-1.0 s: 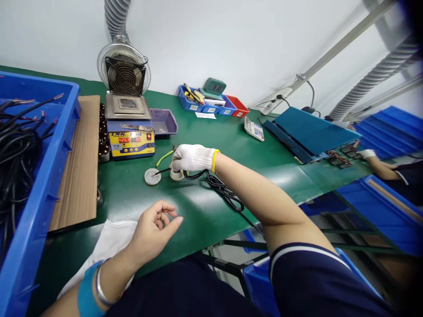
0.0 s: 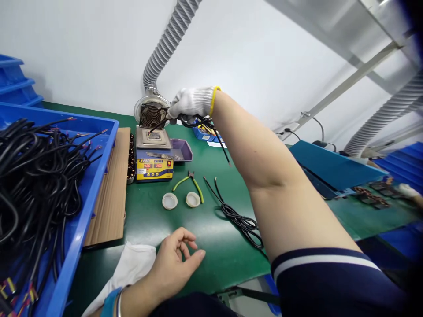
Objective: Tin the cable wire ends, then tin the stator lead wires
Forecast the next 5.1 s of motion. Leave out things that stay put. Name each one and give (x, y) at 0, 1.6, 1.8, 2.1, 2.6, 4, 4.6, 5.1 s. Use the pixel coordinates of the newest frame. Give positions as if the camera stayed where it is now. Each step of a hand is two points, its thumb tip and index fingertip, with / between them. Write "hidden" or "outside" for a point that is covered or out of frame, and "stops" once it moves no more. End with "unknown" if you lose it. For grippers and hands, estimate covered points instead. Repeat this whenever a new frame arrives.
coiled black cable: (196, 121) hidden (210, 123) (248, 164) (215, 253) (235, 256) (238, 258) (238, 260)
left hand: (203, 251)/(197, 242) (201, 246)/(194, 240) (202, 249)/(196, 245) (199, 246)/(201, 229) (185, 226)/(188, 222) (181, 221)/(176, 223) (182, 220)/(175, 223) (179, 218)/(174, 220)

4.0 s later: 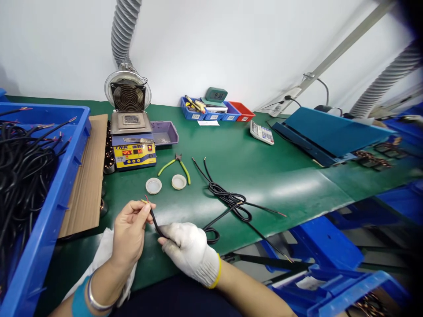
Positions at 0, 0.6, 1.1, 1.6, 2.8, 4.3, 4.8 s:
coiled black cable: (209, 232) (211, 235) (210, 236) (209, 193) hidden hidden hidden
left hand: (151, 205)/(148, 207) (152, 204)/(147, 208) (149, 203)/(148, 205) (186, 246)/(179, 245) (185, 248)/(179, 246) (179, 241)/(171, 237) (184, 240)/(179, 239)
right hand: (161, 241)/(160, 235) (165, 240)/(161, 233) (164, 238)/(161, 231) (178, 181)/(180, 184) unknown

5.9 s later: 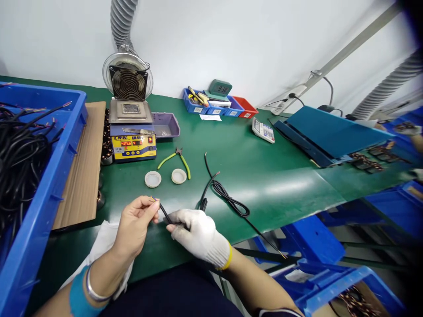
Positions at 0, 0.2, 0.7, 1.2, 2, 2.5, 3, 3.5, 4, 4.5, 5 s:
coiled black cable: (202, 208) (197, 210) (197, 210) (197, 213) (197, 217) (193, 240) (194, 242) (194, 235) (206, 209) (194, 211) (181, 212)
left hand: (161, 202)/(156, 205) (160, 202)/(155, 206) (159, 202)/(153, 205) (155, 204)/(152, 209) (159, 205)/(153, 208) (137, 190)/(137, 193) (160, 209)/(163, 203) (163, 211)/(164, 209) (153, 208)/(151, 212) (156, 203)/(154, 201) (148, 200)/(147, 205)
right hand: (170, 227)/(166, 224) (159, 233)/(160, 233) (159, 236)/(163, 237) (161, 238)/(168, 246) (167, 240)/(164, 242) (183, 233)/(179, 238) (183, 233)/(178, 241) (185, 225)/(184, 234) (196, 211)/(194, 212) (181, 210)/(182, 216) (178, 212)/(175, 216)

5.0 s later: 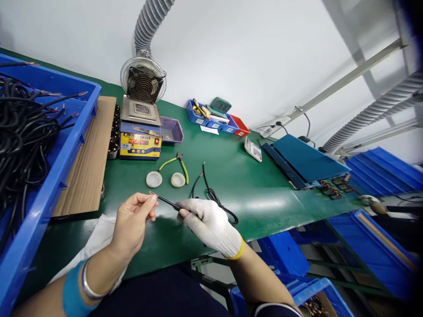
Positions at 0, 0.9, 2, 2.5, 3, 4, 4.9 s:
coiled black cable: (188, 211) (200, 180) hidden (222, 134) (207, 244) (154, 233) (212, 240)
left hand: (159, 196)/(154, 202) (186, 233)/(179, 234) (185, 234)/(176, 230) (169, 204)/(173, 194) (155, 193)/(158, 187) (147, 193)/(146, 195) (157, 193)/(150, 195)
right hand: (183, 211)/(178, 216) (175, 172)/(176, 172) unknown

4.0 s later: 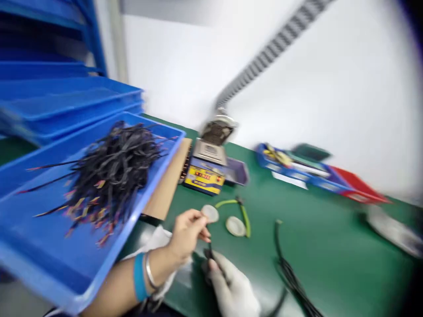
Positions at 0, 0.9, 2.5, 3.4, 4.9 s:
coiled black cable: (211, 260) outside outside (240, 213) (262, 127)
left hand: (213, 218)/(209, 221) (221, 223)/(213, 223) unknown

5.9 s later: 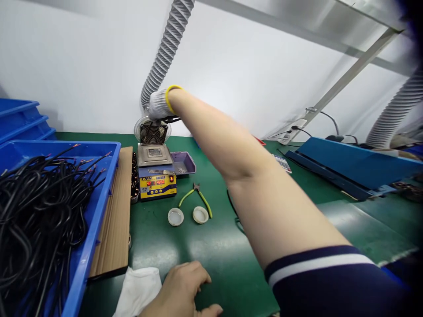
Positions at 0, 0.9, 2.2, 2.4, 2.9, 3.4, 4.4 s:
coiled black cable: (172, 119) (235, 308) outside outside hidden hidden hidden
coiled black cable: (239, 223) (239, 223) (239, 223) (239, 223) (239, 223) (256, 218) (254, 297)
left hand: (214, 314)/(210, 289) (186, 253)/(185, 253) (184, 257)/(181, 245) (182, 253)/(179, 242) (175, 240)/(170, 230) (183, 241)/(179, 231) (193, 245)/(187, 246)
right hand: (156, 112)/(163, 115) (217, 296)/(210, 281) unknown

